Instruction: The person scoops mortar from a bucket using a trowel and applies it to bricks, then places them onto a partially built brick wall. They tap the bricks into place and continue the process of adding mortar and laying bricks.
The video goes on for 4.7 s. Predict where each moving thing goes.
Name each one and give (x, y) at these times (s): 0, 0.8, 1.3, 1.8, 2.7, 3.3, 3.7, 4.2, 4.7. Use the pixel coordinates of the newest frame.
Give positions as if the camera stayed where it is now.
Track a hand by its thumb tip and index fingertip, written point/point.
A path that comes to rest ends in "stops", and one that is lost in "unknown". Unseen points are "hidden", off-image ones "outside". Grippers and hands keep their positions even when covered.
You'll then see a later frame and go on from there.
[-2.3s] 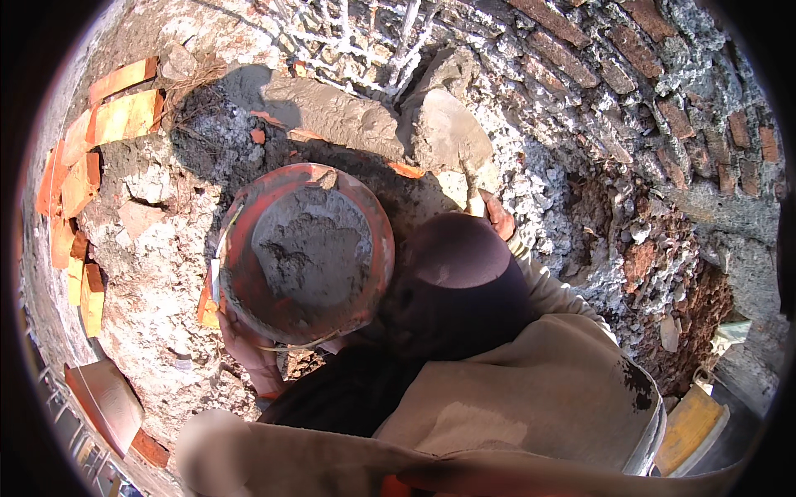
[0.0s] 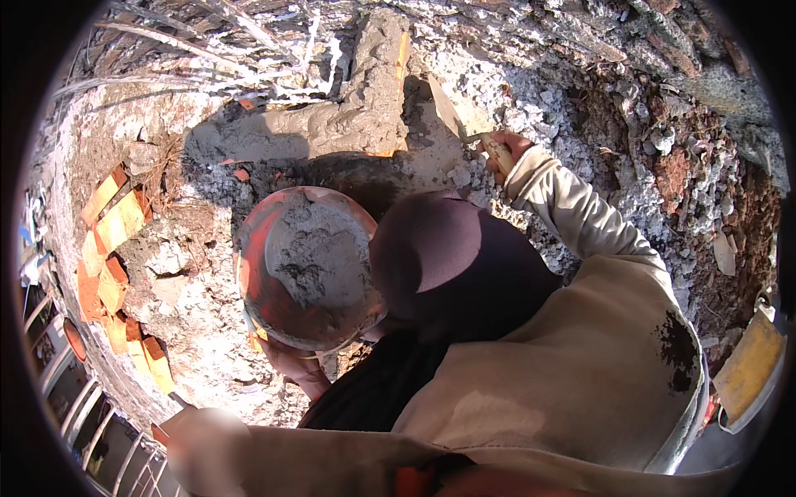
steel trowel with wooden handle: (463, 128) (494, 161) (447, 157) (434, 101) (412, 25) (328, 225) (329, 234) stops
orange clay brick: (137, 350) (137, 350) (137, 350) (137, 350) (138, 352) (138, 354) (135, 371) (416, 26) (376, 49)
left hand: (258, 339)/(269, 311) (259, 333)/(270, 306) (265, 335)/(272, 306) (263, 333)/(271, 305) (255, 335)/(255, 319) (173, 362)/(149, 361) (151, 382)/(110, 336) (234, 85)/(239, 78) (244, 167)/(254, 158)
right hand: (492, 135)/(480, 145) (519, 184)/(519, 179) (469, 182)/(462, 163) (473, 93)/(456, 88) (517, 64)/(483, 24) (359, 199)/(300, 180) (258, 318)/(206, 260) (429, 22)/(417, 37) (380, 51)/(399, 74)

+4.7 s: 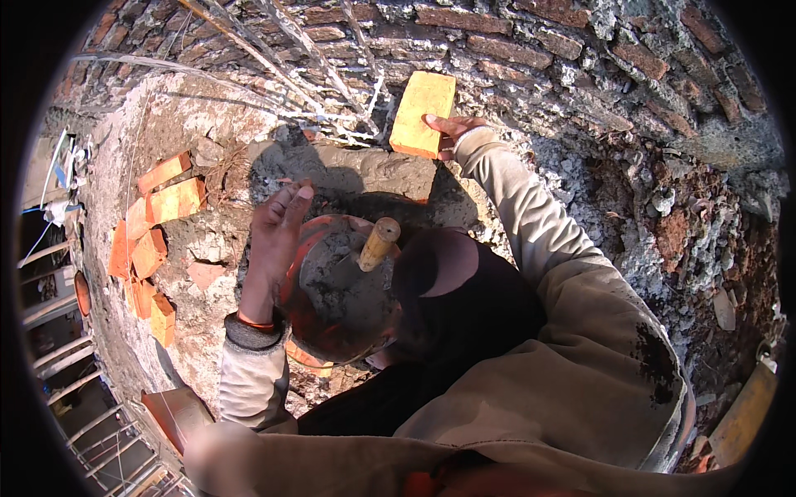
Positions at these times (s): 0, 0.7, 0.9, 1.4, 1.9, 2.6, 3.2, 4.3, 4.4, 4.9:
steel trowel with wooden handle: (362, 263) (362, 263) (359, 263) (528, 123) (475, 130) (476, 126) (498, 127) (563, 168) (567, 165) (521, 132)
orange clay brick: (162, 319) (162, 319) (162, 319) (162, 319) (162, 319) (162, 319) (159, 334) (368, 165) (369, 162) (377, 175)
left hand: (308, 190)/(314, 185) (306, 196)/(315, 190) (282, 185)/(292, 180) (409, 161)/(374, 143) (437, 152)/(394, 134) (435, 146)/(397, 128) (168, 300)/(169, 307) (382, 171)/(388, 178) (386, 164)/(392, 171) (388, 178)/(393, 181)
right hand: (426, 116)/(439, 138) (399, 159)/(412, 135) (367, 266)/(369, 228) (563, 198)/(558, 161) (514, 190)/(508, 170) (511, 184)/(509, 170) (532, 191)/(531, 184) (566, 234)/(566, 233) (571, 229)/(571, 228) (547, 216)/(539, 196)

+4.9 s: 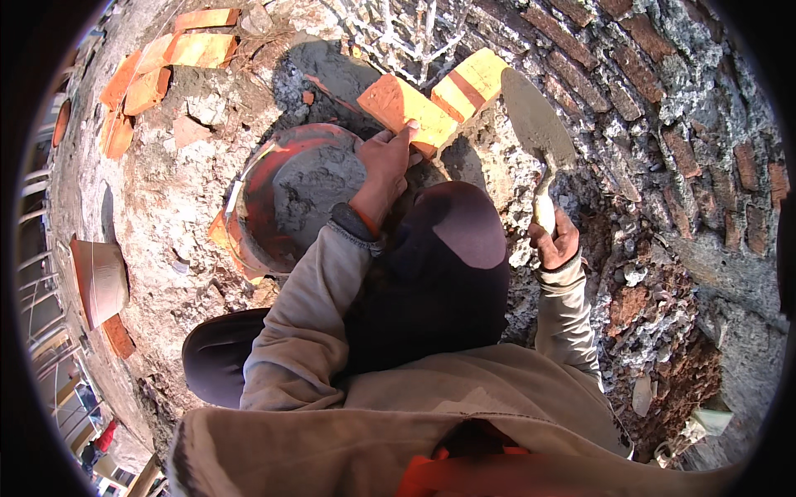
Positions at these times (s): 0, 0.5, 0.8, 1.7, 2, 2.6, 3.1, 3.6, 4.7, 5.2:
steel trowel with wooden handle: (547, 149) (442, 109) (435, 85) (552, 152) (483, 198) (518, 166) (528, 120) (510, 121) (536, 176) (540, 193)
orange clay brick: (201, 51) (201, 51) (201, 51) (201, 51) (201, 51) (201, 51) (201, 51) (201, 51) (221, 37) (193, 58)
left hand: (412, 122)/(413, 128) (417, 123)/(420, 124) (420, 120)/(421, 123) (416, 128)/(409, 132) (415, 127)/(409, 132) (420, 128)/(410, 136) (417, 120)/(401, 108) (462, 112)/(453, 98) (228, 25)/(214, 49) (195, 50)/(196, 70)
right hand: (535, 227)/(535, 208) (491, 165)/(487, 128) (488, 154)/(484, 119) (526, 211)/(524, 191) (504, 186)/(480, 192) (539, 184)/(501, 167) (511, 192)/(535, 160) (509, 182)/(518, 153) (525, 231)/(548, 208) (528, 247)/(544, 227)

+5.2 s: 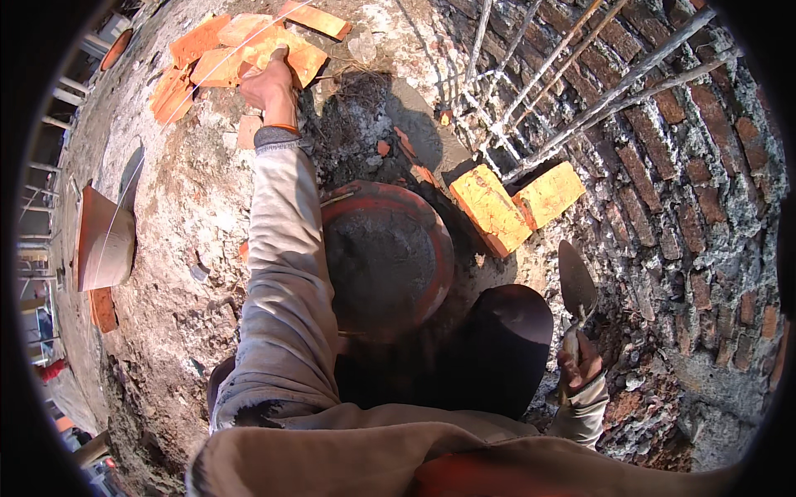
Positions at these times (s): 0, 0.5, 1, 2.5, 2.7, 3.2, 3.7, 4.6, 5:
steel trowel with wooden handle: (578, 304) (579, 306) (570, 252) (485, 145) (488, 145) (402, 239) (423, 286) (431, 94) (475, 113)
red mortar bucket: (379, 261) (379, 261) (379, 261) (379, 261) (379, 261) (361, 262) (386, 258) stops
orange clay brick: (286, 56) (420, 120) (427, 131) (435, 130) (425, 134) stops
left hand: (291, 49)/(282, 71) (408, 111)/(399, 122) (419, 122)/(412, 131) (425, 133)/(402, 139) (325, 191)/(304, 195) (305, 220)/(316, 233) (325, 221)/(336, 229) (295, 227)/(305, 230) (330, 146)/(319, 128)
right hand: (560, 351)/(571, 333) (560, 358)/(575, 334) (564, 335)/(575, 290) (524, 216)/(527, 177) (532, 251)/(515, 198) (439, 280)/(432, 252) (460, 310)/(457, 299) (451, 124)/(452, 100) (498, 165)/(503, 138)

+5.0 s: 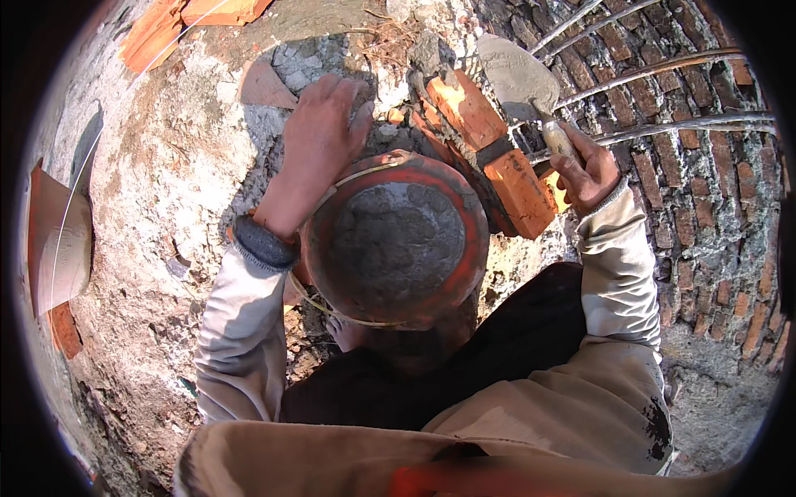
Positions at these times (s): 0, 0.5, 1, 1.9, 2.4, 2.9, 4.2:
steel trowel with wooden handle: (535, 102) (522, 102) (472, 89) (485, 70) (504, 86) (437, 267) (518, 99)
red mortar bucket: (393, 241) (393, 241) (393, 241) (393, 241) (393, 241) (425, 227) (400, 234)
left hand: (368, 108)/(354, 86) (389, 27)/(393, 25) (383, 35)/(381, 31) (301, 159)/(290, 140) (292, 229)/(295, 218) (337, 215)/(356, 216) (298, 229)/(313, 222)
right hand: (558, 157)/(552, 130) (540, 163)/(537, 130) (488, 100)/(480, 91) (526, 113)/(501, 85) (540, 158)/(528, 124) (484, 290)/(471, 271) (540, 156)/(542, 127)

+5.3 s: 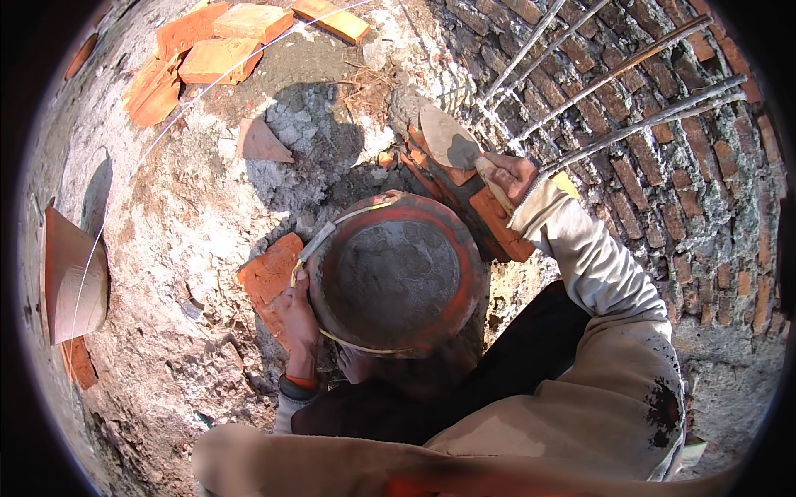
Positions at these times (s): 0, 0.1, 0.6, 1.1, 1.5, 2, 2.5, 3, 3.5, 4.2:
steel trowel with wooden handle: (466, 152) (469, 159) (477, 233) (446, 311) (519, 248) (500, 234) (479, 216) (460, 201) (467, 220) (514, 249)
red mortar bucket: (396, 275) (391, 276) (396, 274) (418, 271) (389, 275) (382, 280) stops
left hand: (299, 274)/(314, 268) (297, 276)/(312, 270) (303, 269)/(321, 256) (335, 258)/(353, 245) (290, 289)/(307, 273) (287, 298)/(305, 283) stops
right hand: (487, 167)/(478, 158) (488, 175)/(477, 160) (526, 263)/(512, 239) (492, 332)/(479, 317) (562, 288)/(548, 270) (519, 257)/(496, 246) (487, 238)/(465, 237) (469, 217)/(446, 223) (473, 244)/(451, 247) (525, 270)/(507, 271)

